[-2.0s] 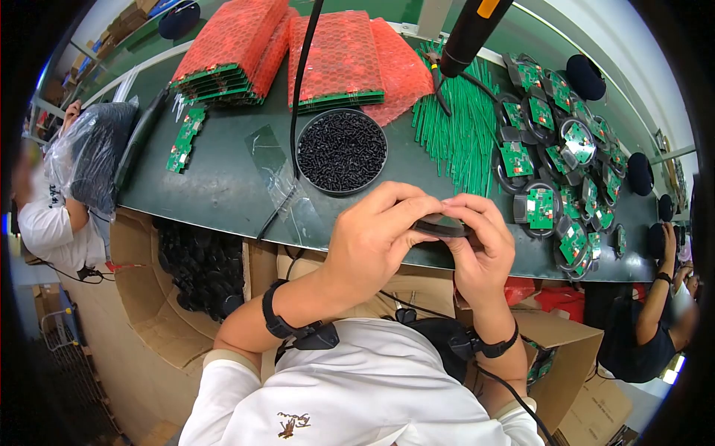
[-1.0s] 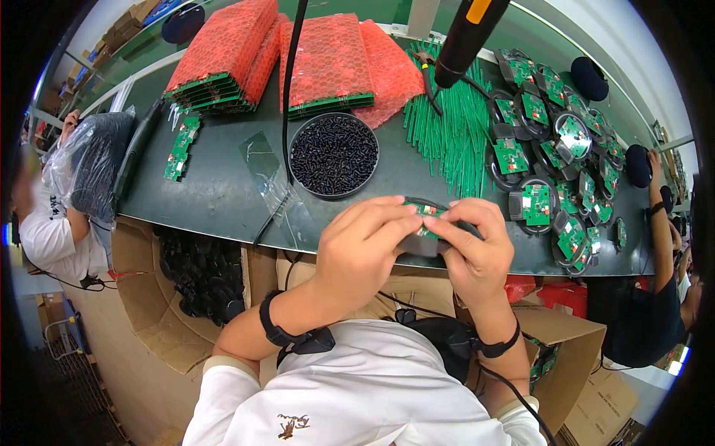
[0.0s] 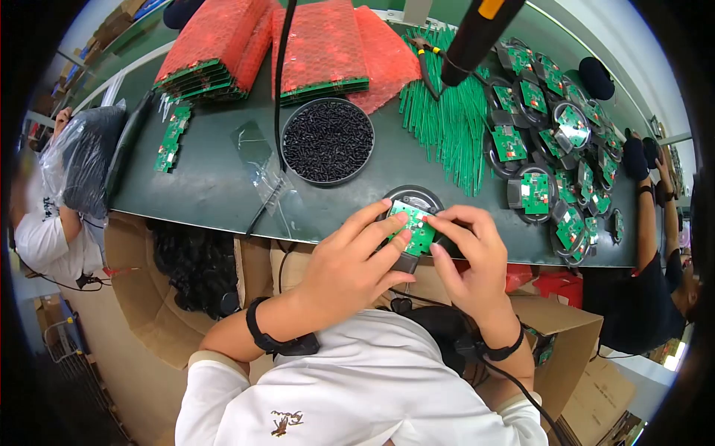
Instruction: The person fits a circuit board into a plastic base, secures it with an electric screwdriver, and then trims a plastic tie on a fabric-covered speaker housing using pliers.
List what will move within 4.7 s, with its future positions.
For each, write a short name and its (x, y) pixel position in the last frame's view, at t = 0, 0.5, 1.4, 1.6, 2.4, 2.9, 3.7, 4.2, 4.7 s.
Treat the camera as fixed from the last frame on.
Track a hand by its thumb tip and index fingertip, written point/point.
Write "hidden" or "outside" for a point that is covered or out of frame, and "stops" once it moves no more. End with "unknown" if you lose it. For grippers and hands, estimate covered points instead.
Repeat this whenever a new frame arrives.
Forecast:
black and orange electric screwdriver: (480, 25) (480, 25) (480, 25) (480, 25) (573, 131) (585, 145) (578, 172) (541, 180) (509, 180)
left hand: (401, 283)/(406, 237) (403, 284)/(407, 236) (330, 150)/(325, 141) (333, 148)/(328, 142) (382, 205)/(384, 199) (394, 215)/(397, 202) (395, 230)/(391, 198) (405, 282)/(398, 232) (404, 284)/(396, 231)
right hand: (438, 250)/(435, 220) (431, 246)/(433, 216) (506, 110)/(498, 64) (518, 27)/outside (584, 200)/(485, 120) (484, 130)/(491, 95) (466, 138)/(483, 105) (429, 155)/(455, 125) (410, 156)/(442, 132)

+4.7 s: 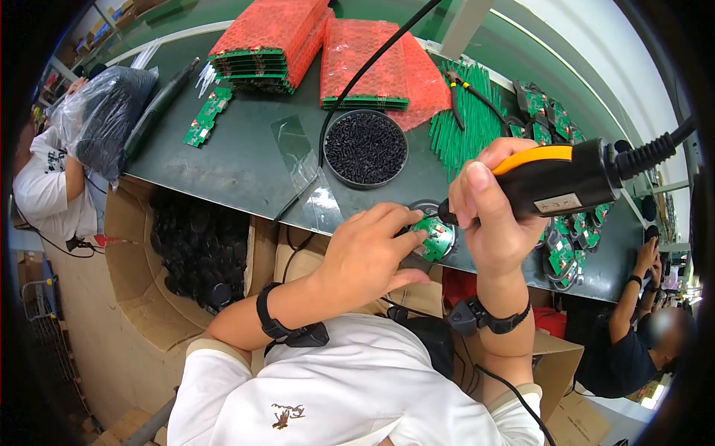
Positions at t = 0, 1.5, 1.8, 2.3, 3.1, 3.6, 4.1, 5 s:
green circuit board: (435, 236) (472, 234) (497, 232) (612, 251) (611, 239) stops
round black plastic base: (431, 233) (468, 246) (494, 242) (609, 251) (609, 241) stops
black and orange electric screwdriver: (543, 183) (579, 17) stops
left hand: (421, 283)/(421, 235) (455, 258)/(467, 232) (448, 244)/(465, 219) (418, 239)/(422, 234) (417, 241)/(418, 234) (416, 242)/(418, 235) (407, 249)/(412, 243) (463, 2)/(458, 1)
right hand: (463, 169)/(487, 155) (487, 258)/(498, 248) (518, 259)/(527, 256) (611, 262)/(614, 265) (603, 259)/(608, 254) (513, 112)/(514, 109) (458, 82)/(462, 82) (481, 45)/(479, 46)

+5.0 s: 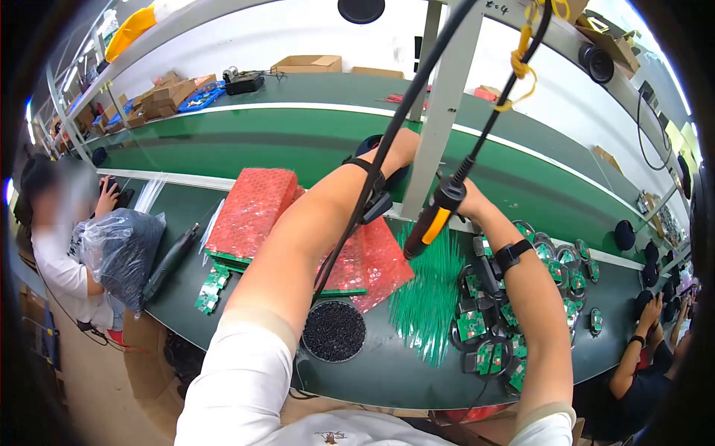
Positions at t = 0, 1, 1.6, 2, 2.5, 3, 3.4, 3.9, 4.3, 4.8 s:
black and yellow pliers: hidden (444, 154) (437, 154) (480, 142) (394, 191) (363, 168) (361, 161) (360, 156) stops
navy fabric-covered speaker housing: (378, 154) (398, 180) (384, 143) (339, 162) (338, 170) (334, 173) (331, 173) (336, 174) (340, 175) (349, 176)
white plastic tie: hidden hidden (398, 93) (356, 126) (369, 121) (357, 120) (355, 119) (359, 119) (356, 118) (364, 118)
left hand: (417, 153)/(413, 150) (430, 159)/(421, 153) (386, 113)/(381, 111) (344, 134)/(340, 133) (352, 143)/(351, 142) (345, 136)/(343, 142) (343, 138)/(342, 141) (347, 137)/(346, 141) (346, 136)/(347, 141) (354, 138)/(354, 141)
right hand: (439, 192)/(439, 190) (432, 151)/(430, 154) (424, 148)/(421, 156) (469, 142)/(468, 146) (384, 201)/(386, 202) (361, 181)/(367, 175) (362, 169)/(366, 162) (369, 165)/(371, 164) (370, 167)/(373, 166) (373, 155)/(376, 157)

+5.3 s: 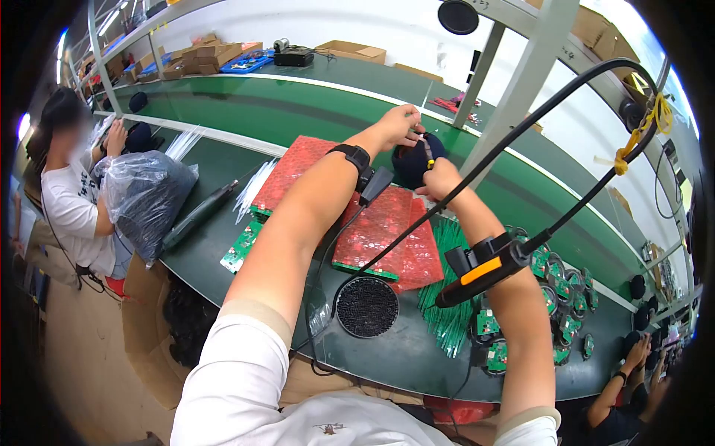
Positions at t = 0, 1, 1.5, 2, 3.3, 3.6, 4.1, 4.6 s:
black and yellow pliers: (430, 162) (443, 235) (446, 241) stops
navy fabric-covered speaker housing: (417, 159) (440, 180) stops
white plastic tie: (426, 98) (252, 171) hidden hidden hidden hidden hidden hidden
green circuit board: (235, 258) (235, 258) (235, 258) (231, 269) (260, 282) stops
green circuit board: (250, 234) (250, 234) (250, 234) (253, 253) (411, 323) (379, 243) (373, 231) (373, 231)
left hand: (420, 117)/(420, 123) (236, 186)/(234, 179) (242, 216)/(243, 209) (240, 285)/(225, 263) (261, 282)/(254, 266) (196, 303)/(189, 294) (205, 344)/(205, 342) (218, 356)/(220, 354)
right hand: (424, 177)/(423, 174) (442, 247)/(450, 233) (483, 345)/(485, 345) (414, 370)/(417, 368) (402, 318)/(406, 306) (376, 240)/(379, 227) (410, 261)/(416, 244) (413, 353)/(414, 349)

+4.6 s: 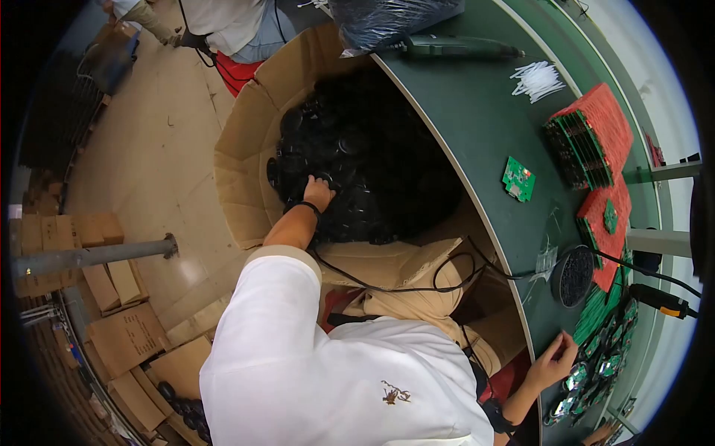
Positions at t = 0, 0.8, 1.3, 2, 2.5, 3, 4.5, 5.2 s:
green circuit board: (518, 180) (518, 180) (518, 180) (518, 180) (518, 180) (518, 180) (559, 348) (554, 341)
stack of black plastic bases: hidden hidden (382, 168) (461, 177) (485, 99) (507, 112) (512, 118) (512, 118)
round black plastic base: hidden hidden hidden hidden hidden (481, 123) (576, 333) (561, 343)
left hand: (326, 196)/(327, 194) (330, 188)/(337, 179) (373, 161)/(371, 154) (441, 141)/(447, 126) (469, 87)/(464, 74) (489, 122)/(491, 90) (549, 363)/(589, 342) (533, 355)/(563, 340)

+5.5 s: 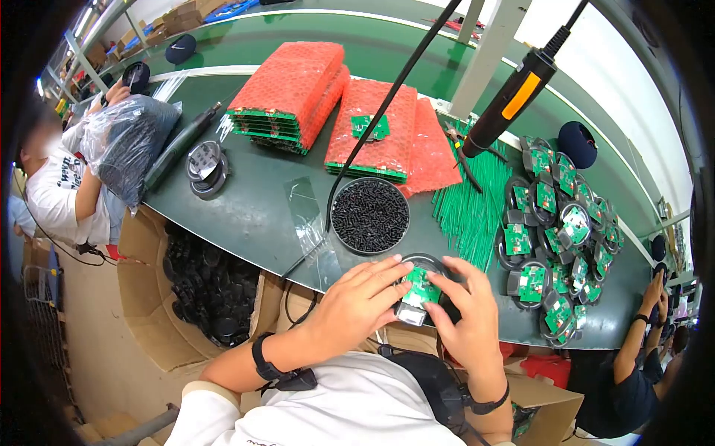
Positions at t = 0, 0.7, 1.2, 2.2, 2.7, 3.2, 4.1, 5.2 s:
round black plastic base: (420, 285) (426, 299) (427, 299) (430, 301) (430, 301) (428, 303) (422, 292) (424, 292)
left hand: (389, 317)/(409, 284) (413, 311)/(422, 279) (411, 308)/(421, 283) (409, 301)/(424, 282) (408, 303)/(421, 284) (411, 302)/(427, 284) (407, 342)/(415, 304) (410, 344)/(415, 308)

